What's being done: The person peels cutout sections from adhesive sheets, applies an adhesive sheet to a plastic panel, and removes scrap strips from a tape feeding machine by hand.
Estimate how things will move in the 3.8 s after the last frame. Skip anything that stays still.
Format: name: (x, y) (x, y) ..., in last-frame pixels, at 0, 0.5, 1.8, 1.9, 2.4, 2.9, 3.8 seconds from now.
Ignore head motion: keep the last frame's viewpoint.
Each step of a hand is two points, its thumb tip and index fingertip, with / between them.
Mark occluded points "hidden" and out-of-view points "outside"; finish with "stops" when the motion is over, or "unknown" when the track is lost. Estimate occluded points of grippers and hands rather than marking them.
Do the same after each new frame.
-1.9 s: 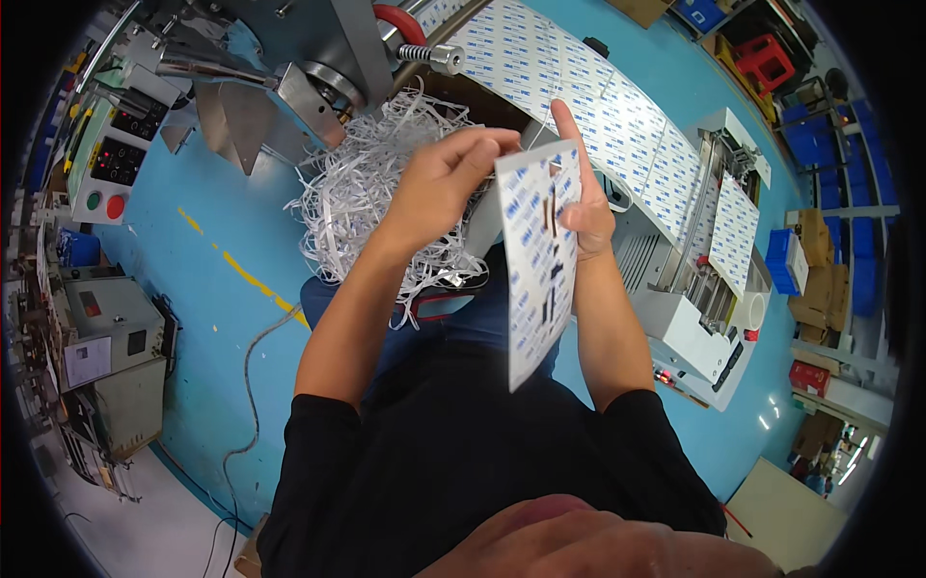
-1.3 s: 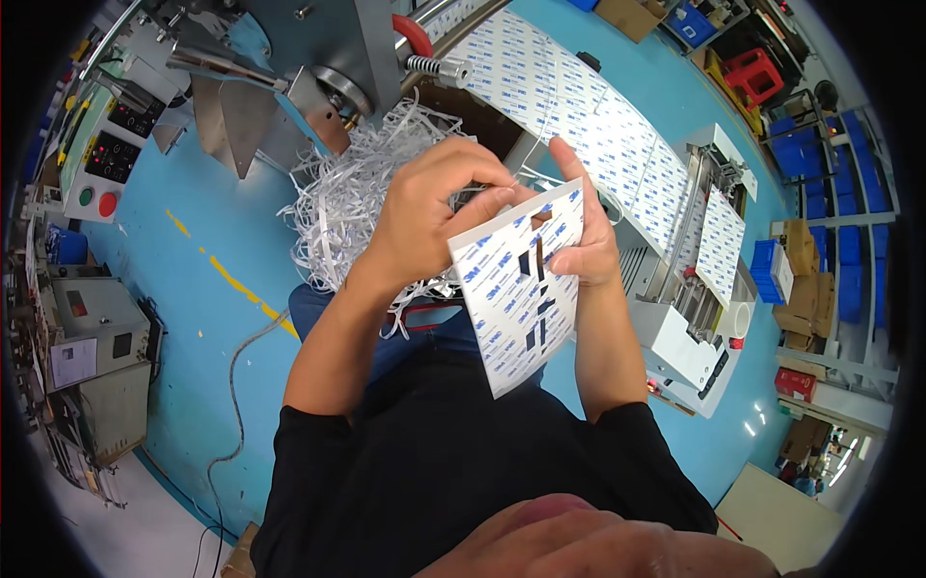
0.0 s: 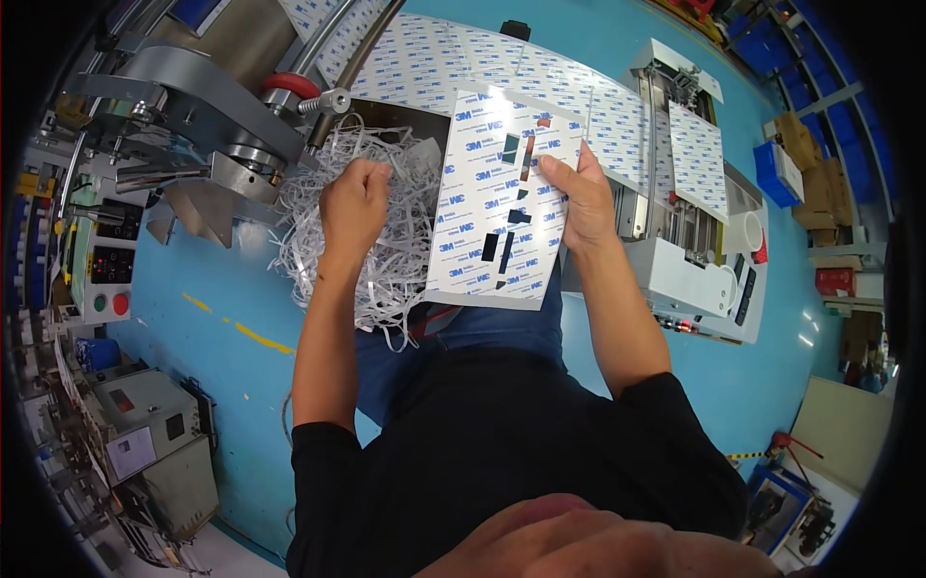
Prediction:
white 3M adhesive sheet with cutouts: (505, 199) (506, 204) (722, 332) (717, 332) (768, 331) (809, 209) (603, 116)
black and white plastic panel with gray back: (744, 290) (744, 290) (744, 290) (744, 290) (771, 303) (812, 123) (485, 40)
left hand: (386, 166)/(378, 177) (352, 177)/(356, 193) (331, 164)/(314, 180) (325, 165)/(313, 179) (349, 144)/(339, 152) (374, 158)/(372, 149) (348, 166)/(347, 155)
right hand: (545, 161)/(542, 124) (523, 176)/(526, 149) (742, 315)/(745, 322) (734, 316)/(738, 322) (793, 319)/(796, 321) (848, 206)/(852, 188) (638, 69)/(610, 57)

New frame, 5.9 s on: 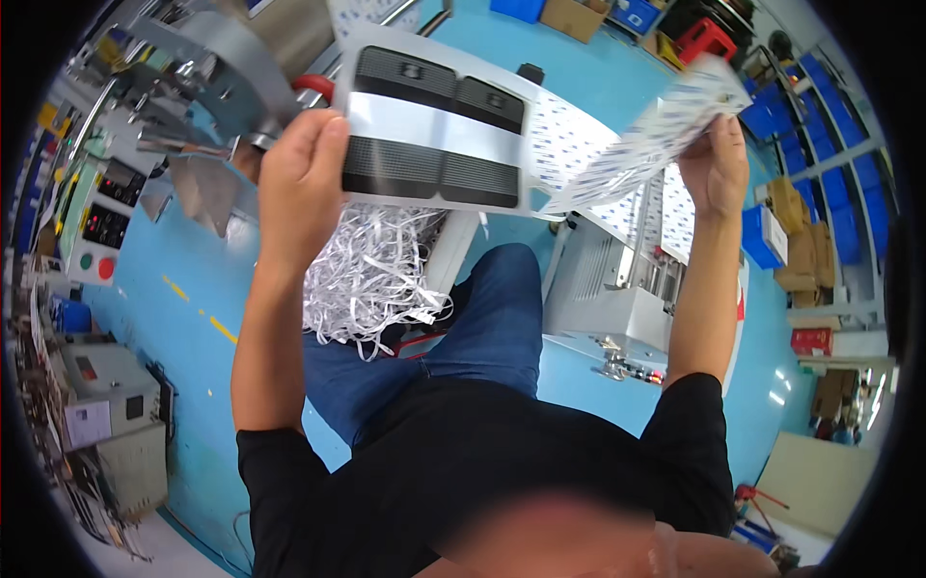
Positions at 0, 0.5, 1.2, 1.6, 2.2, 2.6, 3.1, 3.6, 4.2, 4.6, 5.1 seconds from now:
white 3M adhesive sheet with cutouts: (651, 142) (779, 240) (546, 214) (508, 178) (500, 134) (512, 215) (499, 233) (515, 213) (519, 229) (501, 240) (463, 262)
black and white plastic panel with gray back: (435, 130) (463, 133) (492, 105) (522, 86) (499, 29) (409, 67) (422, 134) (446, 137) (469, 167) (467, 179) (437, 210)
left hand: (344, 128)/(355, 135) (352, 130)/(367, 114) (463, 163)/(477, 167) (414, 133)/(423, 146) (342, 119)/(359, 108) (394, 165)/(364, 113) (377, 183)/(371, 159) (378, 179)/(378, 169) (395, 199)/(402, 185) (385, 214)/(389, 197) (368, 255)/(366, 239)
right hand: (715, 111)/(706, 92) (776, 141)/(779, 110) (533, 175)/(538, 117) (585, 210)/(548, 154) (594, 195)/(577, 140) (618, 243)/(632, 238) (607, 237)/(624, 221) (620, 344)/(628, 226) (591, 266)/(591, 249) (582, 257)/(588, 245) (555, 264)/(560, 254)

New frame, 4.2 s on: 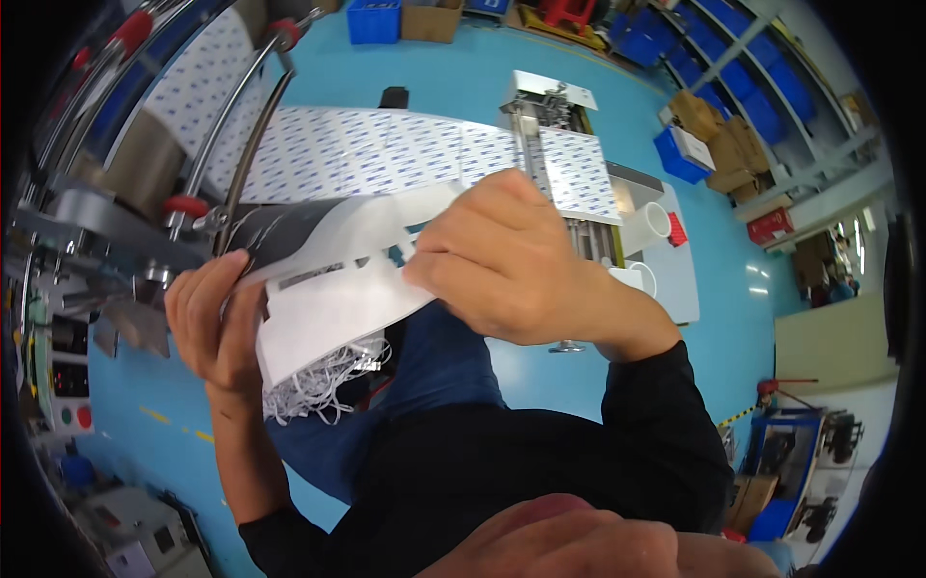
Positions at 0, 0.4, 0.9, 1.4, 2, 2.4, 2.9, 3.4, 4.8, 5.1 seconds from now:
white 3M adhesive sheet with cutouts: (362, 275) (352, 290) (333, 321) (301, 354) (293, 350) (296, 355) (297, 354) (298, 345) (248, 280) (257, 247)
black and white plastic panel with gray back: (311, 231) (315, 241) (301, 280) (288, 311) (275, 311) (278, 317) (275, 317) (282, 322) (205, 195) (211, 153)
left hand: (259, 288)/(250, 279) (259, 303)/(249, 291) (263, 341)/(250, 331) (256, 382)/(235, 378) (238, 378)/(225, 384) (239, 381)/(228, 386) (242, 385)/(229, 388) (244, 381)/(237, 376) (201, 355)/(179, 334) (184, 323)/(154, 291)
right hand: (448, 279)/(435, 264) (437, 274)/(431, 262) (421, 288)/(410, 281) (370, 322)/(354, 319) (362, 329)/(354, 312) (364, 323)/(357, 319) (365, 339)/(376, 336) (362, 343)/(372, 340) (361, 196)/(354, 166) (378, 191)/(367, 157)

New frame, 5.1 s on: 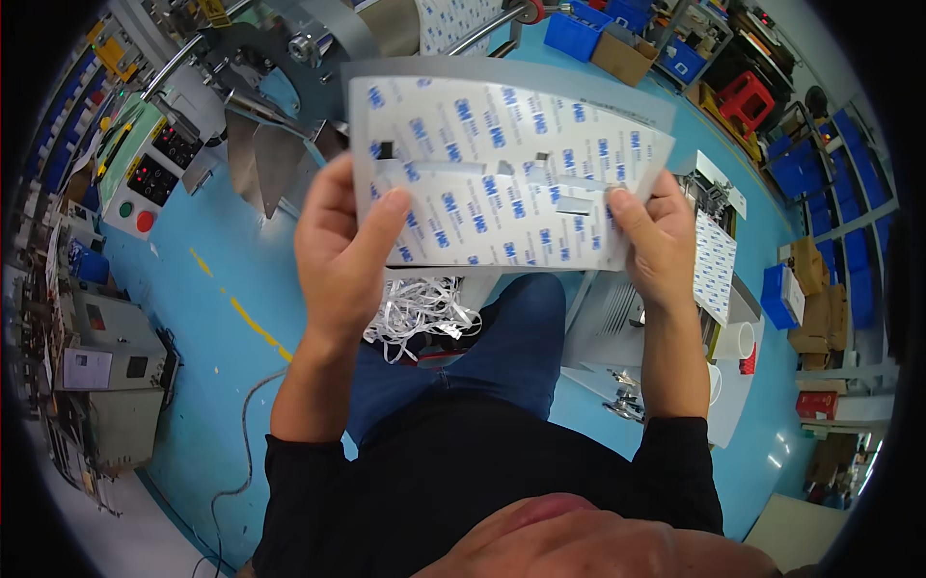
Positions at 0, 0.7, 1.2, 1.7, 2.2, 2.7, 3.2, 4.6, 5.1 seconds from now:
white 3M adhesive sheet with cutouts: (499, 173) (517, 174) (521, 158) (529, 149) (525, 151) (561, 144) (555, 143) (554, 140) (541, 142)
black and white plastic panel with gray back: (506, 72) (521, 70) (524, 45) (533, 35) (529, 32) (564, 28) (555, 24) (557, 16) (542, 14)
left hand: (385, 192)/(359, 145) (425, 198)/(418, 164) (398, 183)/(408, 159) (396, 180)/(418, 170) (400, 182)/(424, 175) unknown
right hand: (616, 195)/(608, 162) (646, 175)/(620, 163) (660, 172)/(636, 161) (673, 169)/(650, 148) unknown

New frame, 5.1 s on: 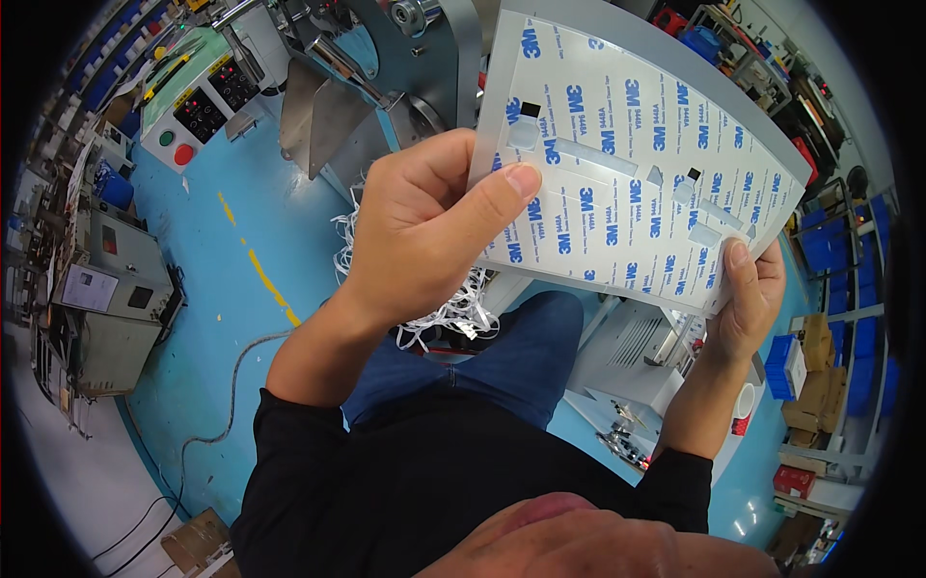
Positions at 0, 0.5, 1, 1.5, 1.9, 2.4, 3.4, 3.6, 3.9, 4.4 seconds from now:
white 3M adhesive sheet with cutouts: (634, 169) (636, 171) (606, 154) (633, 129) (650, 79) hidden hidden hidden hidden hidden
black and white plastic panel with gray back: (663, 52) (665, 52) (638, 39) outside outside hidden hidden hidden hidden hidden

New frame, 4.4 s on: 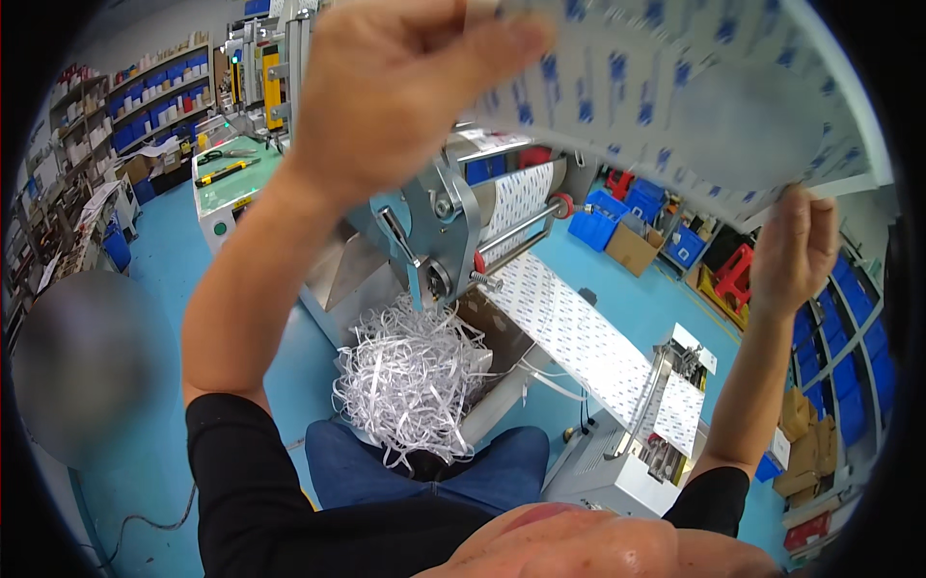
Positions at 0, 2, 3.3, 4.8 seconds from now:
white 3M adhesive sheet with cutouts: (673, 87) (688, 69) (657, 176) (724, 423)
black and white plastic panel with gray back: (861, 130) (827, 197) (785, 192) (637, 340)
left hand: (536, 31)/(552, 29) outside (521, 77)/(565, 93) (616, 325)/(614, 324)

